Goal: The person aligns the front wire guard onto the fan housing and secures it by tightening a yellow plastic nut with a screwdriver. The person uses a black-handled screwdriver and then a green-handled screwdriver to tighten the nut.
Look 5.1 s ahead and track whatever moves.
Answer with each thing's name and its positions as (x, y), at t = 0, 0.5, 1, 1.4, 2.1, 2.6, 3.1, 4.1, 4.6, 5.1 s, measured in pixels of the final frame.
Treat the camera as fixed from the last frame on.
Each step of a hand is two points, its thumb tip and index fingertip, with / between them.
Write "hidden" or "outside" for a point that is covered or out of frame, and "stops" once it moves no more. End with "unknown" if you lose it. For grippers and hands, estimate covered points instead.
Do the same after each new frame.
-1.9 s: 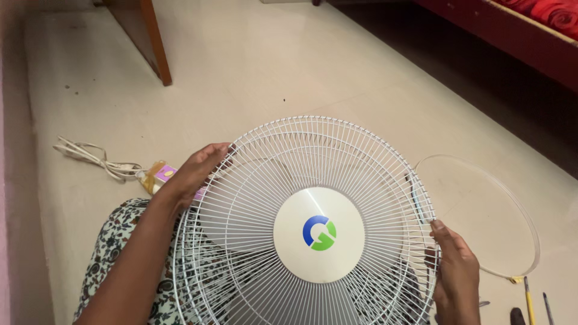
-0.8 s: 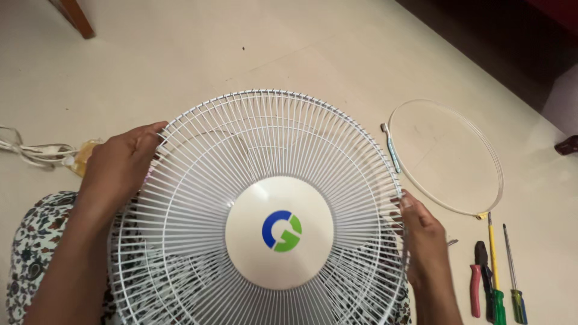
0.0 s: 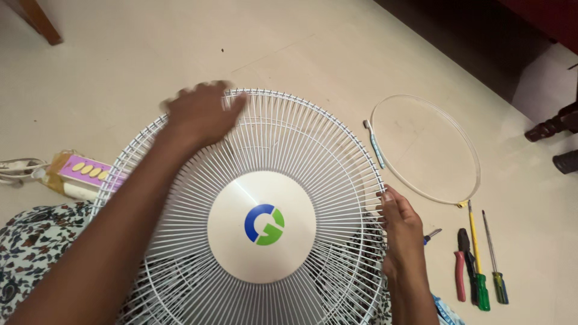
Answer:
white wire fan guard with logo: (259, 226) (245, 232) (246, 227) (250, 220) (268, 215) (259, 210) (262, 212) (250, 217) (235, 221) (224, 220)
left hand: (245, 100)/(224, 87) (326, 111)/(314, 85) (102, 161)/(115, 153) (119, 152)/(124, 143) (124, 134)/(134, 126) (153, 167)/(123, 128) (157, 170)/(117, 130) (153, 178)/(118, 143) (133, 175)/(122, 156) (135, 176)/(117, 144)
right hand: (388, 195)/(382, 188) (382, 201)/(387, 187) (382, 205)/(377, 201) (389, 202)/(380, 205) (398, 205)/(387, 200) (388, 196)/(378, 195) (389, 197)/(381, 194) (395, 200)/(379, 189) (413, 221)/(388, 204) (412, 187)/(420, 175)

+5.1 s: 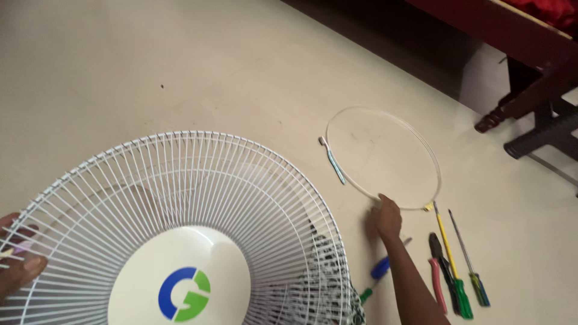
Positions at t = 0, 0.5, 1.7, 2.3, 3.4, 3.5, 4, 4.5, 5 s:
white wire fan guard with logo: (181, 275) (187, 276) (195, 282) (199, 280) (188, 288) (198, 284) (207, 275) (207, 277) (203, 267)
white plastic rim ring with yellow clip: (383, 158) (443, 90) (131, 318) (182, 277) (147, 290) (162, 284) (167, 277) (172, 267) (168, 262)
left hand: (63, 248)/(38, 215) (55, 254)/(37, 214) (46, 253)/(15, 212) (53, 249)/(19, 212) outside/(3, 238) (9, 263)/(12, 240) (13, 246)/(27, 231) outside/(24, 222) (0, 224)/(27, 213)
right hand: (373, 203)/(379, 189) (423, 157)/(416, 153) (386, 278)/(409, 246) (364, 262)/(348, 261) (342, 206)/(330, 202) (344, 204)/(332, 200) (343, 196)/(332, 192) (344, 193)/(336, 196) (343, 182)/(337, 202)

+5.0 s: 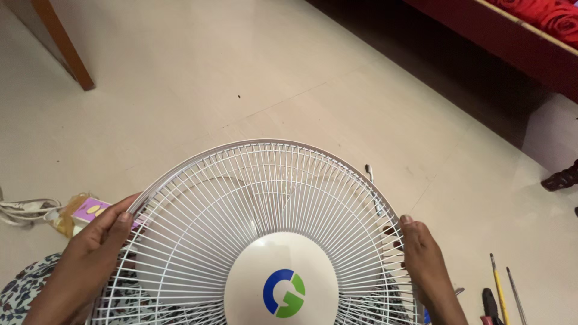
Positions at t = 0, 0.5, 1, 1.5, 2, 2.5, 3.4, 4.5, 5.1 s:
white wire fan guard with logo: (280, 278) (285, 265) (289, 257) (291, 256) (283, 253) (279, 261) (283, 263) (280, 237) (297, 239)
white plastic rim ring with yellow clip: (257, 269) (265, 255) (274, 252) (277, 252) (267, 248) (276, 254) (277, 252) (283, 233) (297, 235)
left hand: (132, 213)/(142, 205) (133, 220)/(130, 212) (138, 216)/(145, 226) (150, 200)/(163, 208) (269, 138)/(279, 143) (324, 155)/(322, 162) (326, 151)/(315, 161) (324, 162)/(314, 169) (312, 169)/(296, 176)
right hand: (409, 219)/(397, 236) (406, 214)/(396, 226) (422, 226)/(416, 235) (421, 225)/(410, 243) (412, 224)/(402, 231) (396, 212)/(391, 225) (397, 221)/(390, 231) (395, 233)/(391, 235) (405, 234)/(389, 230)

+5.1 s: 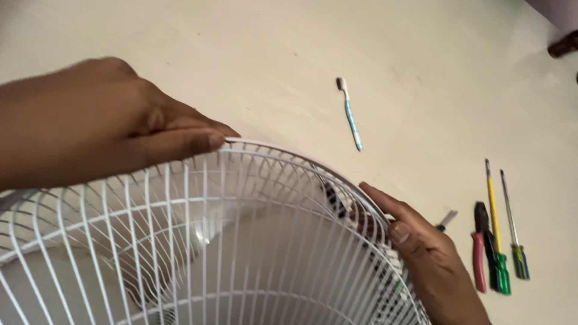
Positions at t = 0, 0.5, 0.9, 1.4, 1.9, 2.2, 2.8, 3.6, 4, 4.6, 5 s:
white wire fan guard with logo: (208, 284) outside outside outside (162, 309) (168, 277) outside outside outside outside outside
white plastic rim ring with yellow clip: (208, 275) (178, 310) outside outside (147, 306) (161, 272) outside outside outside outside outside
left hand: (213, 147)/(197, 153) (194, 138)/(191, 137) (205, 138)/(197, 138) (211, 137)/(189, 158) (211, 145)/(192, 166) (216, 140)/(208, 155) (195, 138)/(208, 148) (197, 119)/(200, 147) (187, 123)/(186, 151) outside outside
right hand: (398, 221)/(373, 200) outside outside (149, 249)/(221, 161) (188, 259)/(247, 190) (237, 220)/(276, 162) (291, 135)/(302, 186) (289, 144)/(283, 140) (278, 170)/(283, 139) (283, 177)/(297, 145) (282, 159)/(297, 148)

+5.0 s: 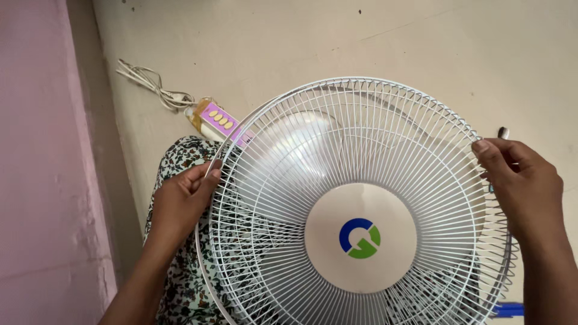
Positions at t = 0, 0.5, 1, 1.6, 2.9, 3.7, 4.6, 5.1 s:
white wire fan guard with logo: (359, 235) (364, 241) (349, 220) (350, 216) (341, 230) (357, 203) stops
white plastic rim ring with yellow clip: (352, 221) (356, 218) (340, 204) (340, 203) (329, 211) (363, 196) stops
left hand: (217, 177)/(218, 166) (220, 181)/(221, 176) (220, 155)/(222, 148) (222, 148)/(229, 143) (417, 111)/(402, 123) (452, 142)/(427, 146) (433, 136)/(412, 139) (427, 132)/(398, 133)
right hand: (479, 146)/(482, 149) (492, 158)/(487, 181) (465, 163)/(471, 158) (471, 157)/(454, 168) (461, 157)/(450, 162) (520, 214)/(499, 195) (461, 296)/(477, 285) (494, 281)/(475, 262)

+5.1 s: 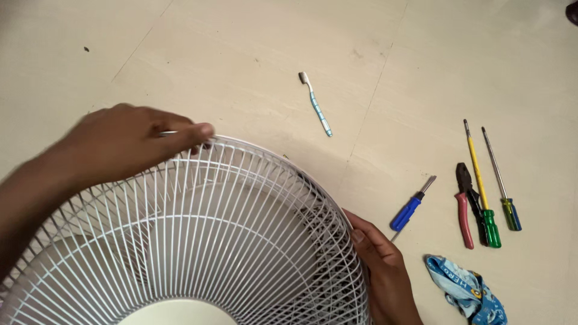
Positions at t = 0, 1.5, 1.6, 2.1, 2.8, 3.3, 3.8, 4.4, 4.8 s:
white wire fan guard with logo: (176, 280) (169, 273) (167, 273) (162, 275) (190, 258) (194, 270) (183, 274) (182, 277) (170, 280)
white plastic rim ring with yellow clip: (181, 266) (169, 264) (167, 264) (162, 268) (195, 255) (203, 263) (195, 263) (191, 266) (179, 272)
left hand: (193, 135)/(184, 144) (184, 145)/(193, 141) (180, 141)/(197, 139) (177, 138)/(182, 142) (281, 160)/(276, 165) (271, 161)/(262, 167) (267, 151)/(250, 147) (264, 155)/(253, 152) (267, 164)/(272, 162)
right hand: (355, 228)/(338, 213) (314, 185)/(295, 174) (314, 186)/(297, 175) (311, 194)/(297, 177) (311, 189)/(307, 175) (353, 282)/(343, 262) (335, 310)/(352, 283) outside/(355, 298) (327, 321)/(337, 295)

